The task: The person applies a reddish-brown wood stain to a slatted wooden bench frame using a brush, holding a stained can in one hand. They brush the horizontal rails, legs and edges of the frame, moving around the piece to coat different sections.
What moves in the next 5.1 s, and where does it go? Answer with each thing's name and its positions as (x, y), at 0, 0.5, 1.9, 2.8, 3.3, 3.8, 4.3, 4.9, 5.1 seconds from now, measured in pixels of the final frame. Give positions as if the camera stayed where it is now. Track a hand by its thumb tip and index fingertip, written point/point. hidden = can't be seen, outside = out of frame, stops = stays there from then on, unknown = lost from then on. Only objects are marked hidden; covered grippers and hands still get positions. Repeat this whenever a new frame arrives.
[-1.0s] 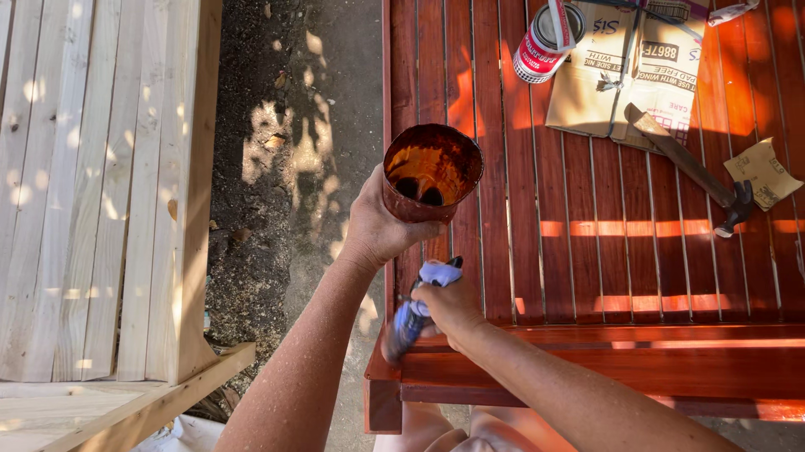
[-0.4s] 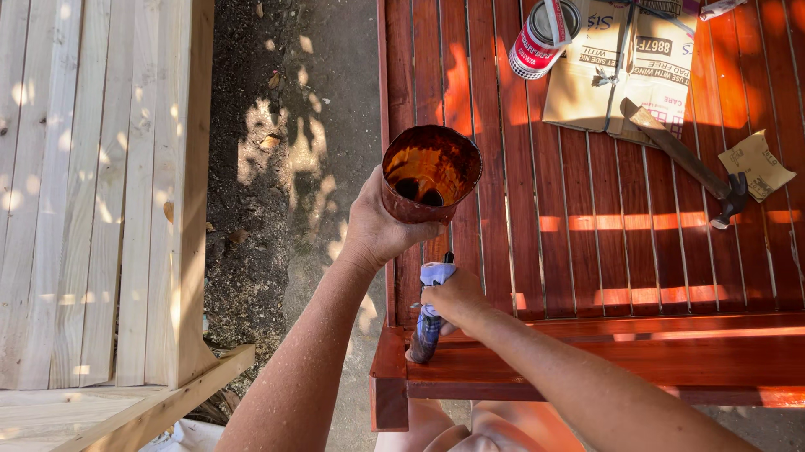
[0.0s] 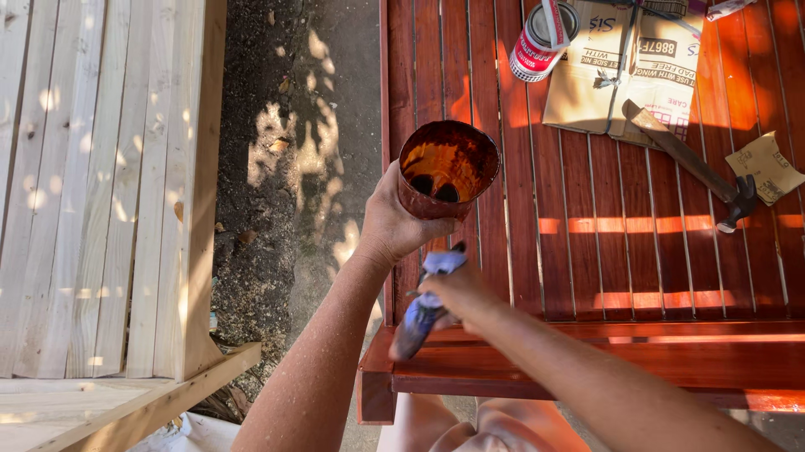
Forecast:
left hand: (456, 224)/(422, 157) (520, 240)/(487, 174) (600, 287)/(579, 207) (410, 257)/(369, 202) (420, 247)/(378, 187) (409, 248)/(368, 190) (431, 244)/(393, 188) (506, 238)/(478, 180) (498, 240)/(468, 178)
right hand: (421, 286)/(424, 275) (551, 297)/(552, 281) (608, 267)/(602, 251) (456, 276)/(459, 273) (492, 270)/(496, 261) (460, 280)/(465, 277) (495, 286)/(499, 284) (696, 287)/(700, 282) (723, 289)/(721, 276)

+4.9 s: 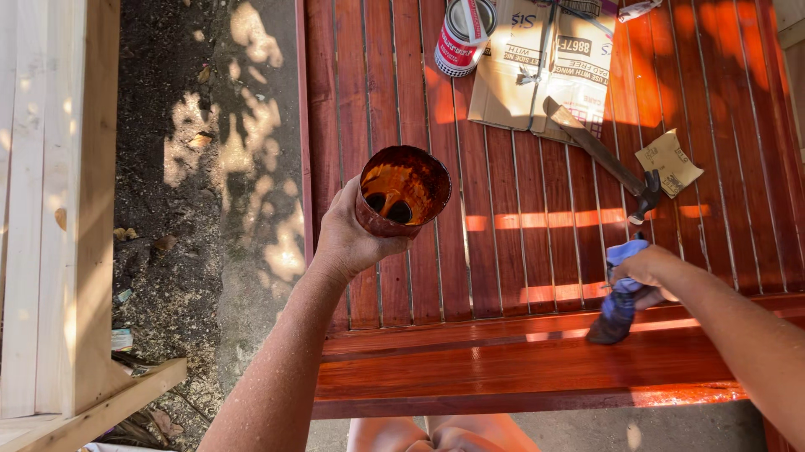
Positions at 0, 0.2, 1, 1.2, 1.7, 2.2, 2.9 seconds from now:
left hand: (415, 239)/(385, 179) (406, 242)/(374, 177) (335, 250)/(295, 185) (339, 244)/(295, 177) (432, 234)/(391, 172) (565, 220)/(536, 157) (520, 228)/(486, 164)
right hand: (607, 278)/(611, 273) (629, 279)/(628, 266) (306, 305)/(311, 289) (339, 294)/(348, 286) (502, 284)/(503, 287) (668, 271)/(661, 259) (557, 298)/(538, 284)

